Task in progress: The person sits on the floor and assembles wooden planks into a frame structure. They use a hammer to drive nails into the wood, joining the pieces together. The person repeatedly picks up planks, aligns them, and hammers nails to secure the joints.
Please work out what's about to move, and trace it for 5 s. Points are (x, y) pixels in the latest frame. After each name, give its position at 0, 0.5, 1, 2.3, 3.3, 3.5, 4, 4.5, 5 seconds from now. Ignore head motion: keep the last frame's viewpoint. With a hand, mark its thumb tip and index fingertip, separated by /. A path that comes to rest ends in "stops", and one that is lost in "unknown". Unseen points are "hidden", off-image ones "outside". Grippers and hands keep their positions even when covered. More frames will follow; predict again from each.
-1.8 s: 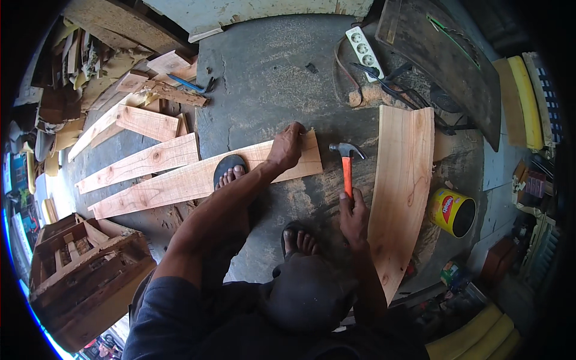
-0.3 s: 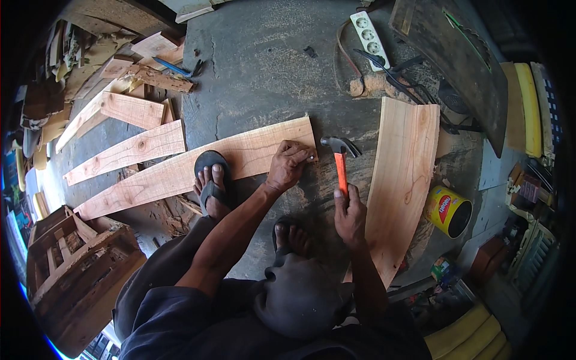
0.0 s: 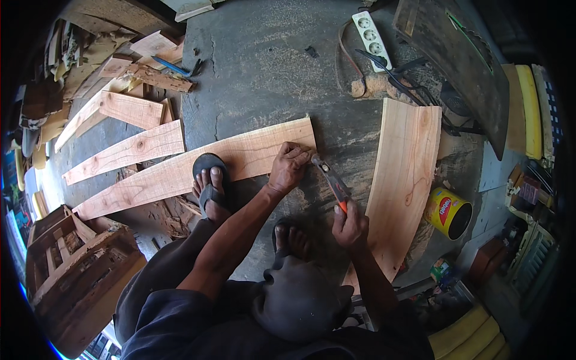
claw hammer with orange handle: (337, 191) (345, 180) (354, 183) (361, 205) (357, 199) (356, 201) (360, 215) stops
small metal nail: (311, 159) (312, 157) (341, 161) stops
left hand: (306, 161)/(313, 152) (306, 160)/(312, 152) (299, 165)/(305, 139) (327, 175)/(336, 147) (319, 171)/(334, 142) (313, 171)/(330, 141) (287, 151)/(298, 134) (306, 131)/(308, 128) (334, 137)/(341, 126)
right hand: (335, 204)/(342, 197) (342, 204)/(347, 202) (347, 204)/(348, 203) (351, 215)/(357, 212) (350, 214)/(354, 217) (352, 217)/(353, 219) (448, 204)/(447, 202) (452, 217)/(454, 217) (362, 157)/(368, 156)

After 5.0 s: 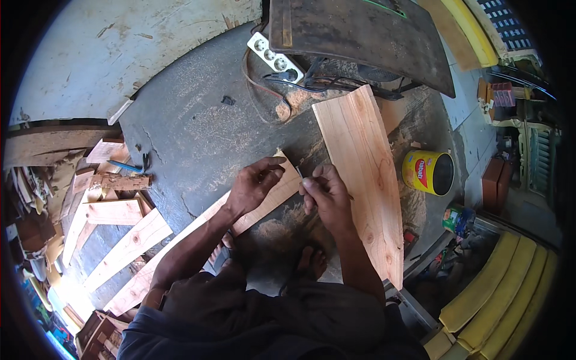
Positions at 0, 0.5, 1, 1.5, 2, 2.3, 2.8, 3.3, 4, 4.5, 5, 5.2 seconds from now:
claw hammer with orange handle: (340, 217) (339, 215) (338, 209) (322, 186) (316, 194) (336, 183) (336, 185) (332, 187) (313, 192) (321, 190) (321, 196) (308, 188)
small metal nail: (300, 173) (269, 161) (280, 158) (286, 165) (286, 165) (280, 164) (288, 169) stops
left hand: (277, 174)/(280, 159) (275, 169)/(273, 161) (284, 164)/(284, 161) (283, 169)/(287, 164) (285, 172)/(289, 166) (277, 164)/(277, 158) (285, 169)/(285, 164) (285, 167)/(286, 163) (285, 172)/(287, 167) (283, 175)/(283, 160) (274, 183)/(273, 165) (272, 181)/(270, 166)
right hand: (309, 180)/(314, 176) (334, 208)/(343, 201) (336, 218)/(343, 212) (324, 206)/(329, 189) (320, 202)/(325, 190) (333, 200)/(335, 189) (335, 204)/(334, 198) (332, 206)/(332, 201) (319, 208)/(323, 194) (323, 208)/(327, 194) (323, 215)/(325, 201) (317, 208)/(321, 204)

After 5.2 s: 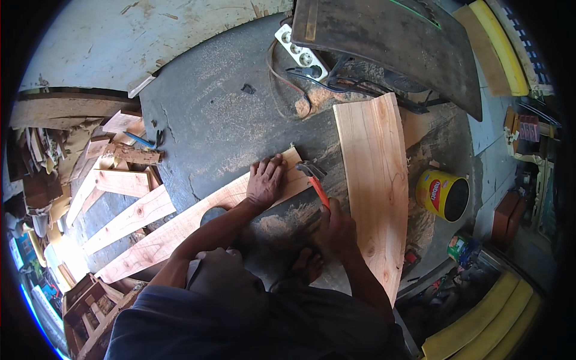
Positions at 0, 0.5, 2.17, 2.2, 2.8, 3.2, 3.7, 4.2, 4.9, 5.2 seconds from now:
claw hammer with orange handle: (319, 189) (327, 208) (343, 227) (343, 227) (343, 227) (343, 227) (343, 227) (343, 227) (343, 227) (340, 219)
small metal nail: hidden hidden hidden hidden hidden hidden hidden hidden (304, 222) (284, 170)
left hand: (284, 175)/(285, 160) (284, 179)/(285, 162) (267, 171)/(275, 156) (268, 172)/(276, 157) (270, 163)/(277, 159) (263, 162)/(268, 161) (268, 163)/(274, 161) (261, 165)/(267, 163) (304, 228)/(308, 223) (285, 177)/(284, 174)
right hand: (323, 212)/(328, 208) (327, 226)/(333, 219) (427, 210)/(429, 205) (442, 203)/(442, 201) (443, 185)/(443, 183) (445, 186)/(444, 183) (445, 181)/(446, 181) (452, 188)/(454, 187) (309, 221)/(303, 223) (326, 222)/(335, 217)

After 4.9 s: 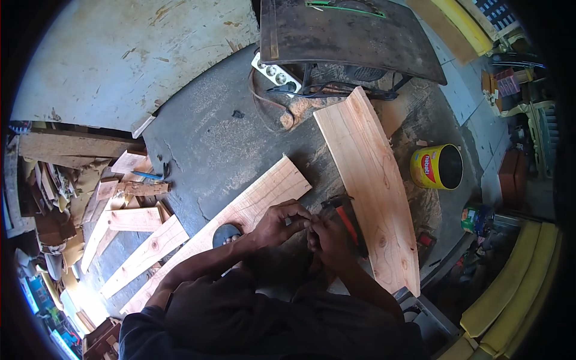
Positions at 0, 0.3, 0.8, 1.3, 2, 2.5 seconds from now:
claw hammer with orange handle: (346, 220) (342, 215) (343, 221) (315, 191) (339, 182) (341, 186)
small metal nail: (306, 220) (279, 179) (283, 164) (286, 164) (282, 161) (283, 159)
left hand: (307, 224)/(310, 218) (281, 185)/(280, 182) (282, 168)/(284, 164) (284, 168)/(287, 164) (280, 166)/(280, 163) (281, 159)/(282, 156)
right hand: (312, 219)/(306, 223) (330, 221)/(337, 214) (345, 235)/(351, 228) (319, 208)/(323, 192) (336, 208)/(337, 198) (338, 212)/(341, 202)

